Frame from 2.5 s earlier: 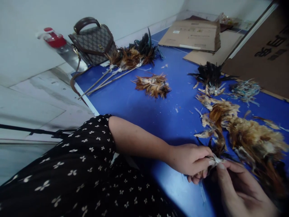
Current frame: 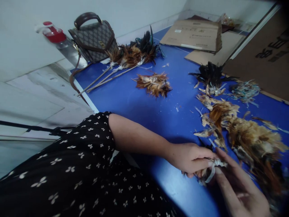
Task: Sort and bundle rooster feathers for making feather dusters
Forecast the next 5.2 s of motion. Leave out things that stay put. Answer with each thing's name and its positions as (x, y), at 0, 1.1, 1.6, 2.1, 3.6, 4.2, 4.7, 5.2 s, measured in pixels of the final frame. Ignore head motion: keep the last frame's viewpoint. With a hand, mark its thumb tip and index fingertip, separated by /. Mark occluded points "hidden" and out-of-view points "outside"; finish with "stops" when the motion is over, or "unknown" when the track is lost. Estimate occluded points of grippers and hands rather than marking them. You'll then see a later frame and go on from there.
dark brown feather bunch: (204, 170) (200, 162) (199, 155) (210, 159) (204, 141) (211, 162) (208, 162) (203, 165)
pale binding strip: (214, 168) hidden hidden hidden (217, 155) stops
left hand: (214, 168)/(207, 167) (210, 155)/(208, 158) (209, 145)/(208, 148) (219, 162)/(214, 163) (215, 133)/(213, 139) (214, 176)/(213, 175) (232, 172)/(213, 171) (233, 170)/(213, 169)

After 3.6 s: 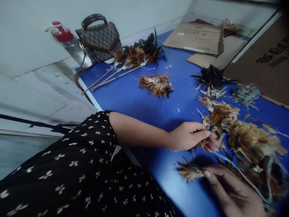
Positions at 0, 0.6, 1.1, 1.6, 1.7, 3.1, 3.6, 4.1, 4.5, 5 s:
dark brown feather bunch: (204, 141) (211, 162) (208, 162) (203, 164) (203, 164) (208, 133) (215, 134) (199, 149) (198, 148) (202, 147)
left hand: (215, 134)/(213, 140) (213, 176)/(212, 175) (231, 171)/(213, 171) (232, 170)/(213, 169) (231, 170)/(212, 168) (211, 131)/(208, 137) (215, 133)/(212, 140) (221, 139)/(212, 143) (217, 139)/(209, 144) (217, 148)/(209, 150)
right hand: (206, 175)/(205, 171) (216, 172)/(218, 163) (218, 169)/(224, 159) (218, 170)/(223, 157) (218, 169)/(223, 158) (232, 166)/(235, 165) (222, 131)/(226, 136) unknown

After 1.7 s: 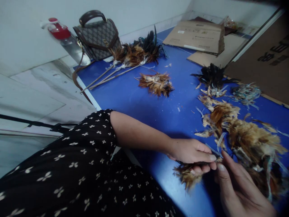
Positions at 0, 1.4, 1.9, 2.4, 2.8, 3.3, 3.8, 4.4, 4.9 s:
dark brown feather bunch: (203, 164) (209, 132) (216, 134) (199, 148) (199, 148) (202, 146) (209, 156) (210, 170) (207, 154)
left hand: (232, 170)/(213, 168) (211, 130)/(208, 137) (215, 133)/(213, 139) (221, 139)/(212, 143) (217, 138)/(210, 143) (218, 147)/(210, 150) (213, 158)/(211, 162) (208, 174)/(201, 170) (206, 155)/(200, 155)
right hand: (219, 169)/(224, 157) (232, 165)/(235, 164) (223, 130)/(227, 135) unknown

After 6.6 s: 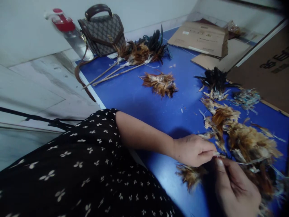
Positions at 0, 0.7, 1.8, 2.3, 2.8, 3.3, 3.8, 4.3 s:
dark brown feather bunch: (211, 158) (210, 156) (208, 153) (204, 156) (203, 159) (206, 157) (208, 164) (214, 179)
left hand: (216, 159)/(207, 159) (215, 152)/(209, 155) (214, 159)/(214, 160) (219, 160)/(215, 151) (218, 167)/(215, 152) (223, 162)/(215, 150) (218, 157)/(218, 160) (215, 166)/(214, 171)
right hand: (214, 163)/(213, 163) (217, 160)/(215, 159) (215, 160)/(219, 157) (220, 160)/(223, 157) unknown

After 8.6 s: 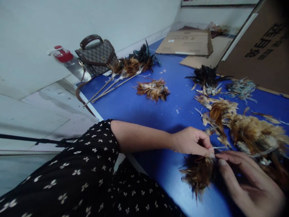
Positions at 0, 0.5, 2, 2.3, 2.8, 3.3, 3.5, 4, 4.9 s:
dark brown feather bunch: (200, 168) (200, 159) (200, 163) (198, 164) (196, 165) (195, 168) (196, 168) (198, 164) (199, 167)
left hand: (219, 169)/(208, 153) (213, 163)/(207, 152) (224, 168)/(208, 151) (225, 160)/(207, 146) (227, 167)/(210, 152) (210, 168)/(209, 156) (209, 165)/(209, 157) (223, 170)/(212, 154) (211, 154)/(209, 147)
right hand: (219, 164)/(218, 158) (215, 158)/(216, 154) (220, 158)/(220, 163) (221, 159)/(220, 163) (219, 163)/(218, 161) (216, 162)/(213, 158) (213, 164)/(210, 158) (219, 161)/(221, 151) (213, 159)/(212, 156)

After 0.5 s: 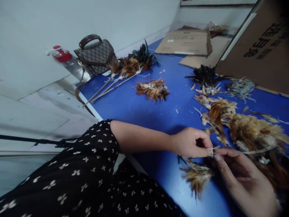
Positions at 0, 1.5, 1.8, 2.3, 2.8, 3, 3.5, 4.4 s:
dark brown feather bunch: (200, 158) (199, 163) (198, 163) (195, 165) (195, 167) (196, 167) (198, 164) (198, 167)
left hand: (213, 162)/(206, 151) (223, 167)/(208, 150) (224, 159)/(206, 145) (227, 166)/(210, 152) (210, 167)/(209, 155) (208, 164)/(208, 156) (222, 169)/(211, 153) (210, 153)/(208, 146)
right hand: (214, 157)/(215, 153) (219, 157)/(219, 162) (220, 158)/(219, 162) (218, 162)/(218, 160) (215, 161)/(213, 157) (213, 163)/(210, 157) (218, 160)/(220, 151) (212, 158)/(211, 155)

